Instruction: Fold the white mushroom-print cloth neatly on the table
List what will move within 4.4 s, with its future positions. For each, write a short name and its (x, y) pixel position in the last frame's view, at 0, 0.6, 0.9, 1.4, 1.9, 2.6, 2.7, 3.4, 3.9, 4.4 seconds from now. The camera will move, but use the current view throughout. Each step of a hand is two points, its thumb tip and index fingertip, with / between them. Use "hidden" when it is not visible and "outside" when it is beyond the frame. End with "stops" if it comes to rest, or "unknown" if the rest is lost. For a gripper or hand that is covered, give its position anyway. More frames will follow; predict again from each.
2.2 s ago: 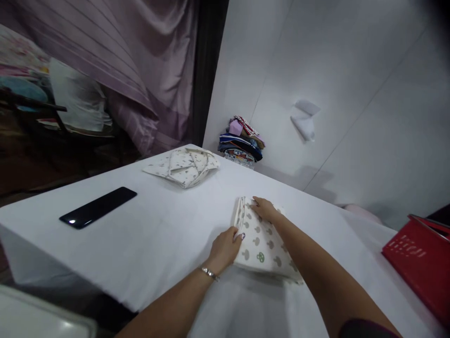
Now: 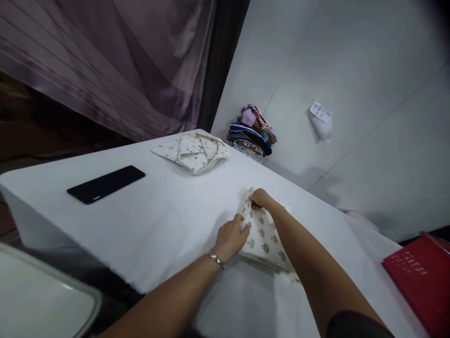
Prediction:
white mushroom-print cloth: (265, 233) (264, 233) (265, 232) (269, 229) (269, 228) (285, 248) (291, 253) (283, 247) (280, 243) (277, 229)
left hand: (248, 225)/(243, 221) (248, 225)/(243, 220) (248, 226)/(244, 221) (240, 225)/(241, 220) (243, 223)/(235, 214) (268, 249)/(253, 253) (272, 251)/(256, 255) (276, 222)/(269, 210) (268, 216)/(256, 209) (265, 211)/(256, 196)

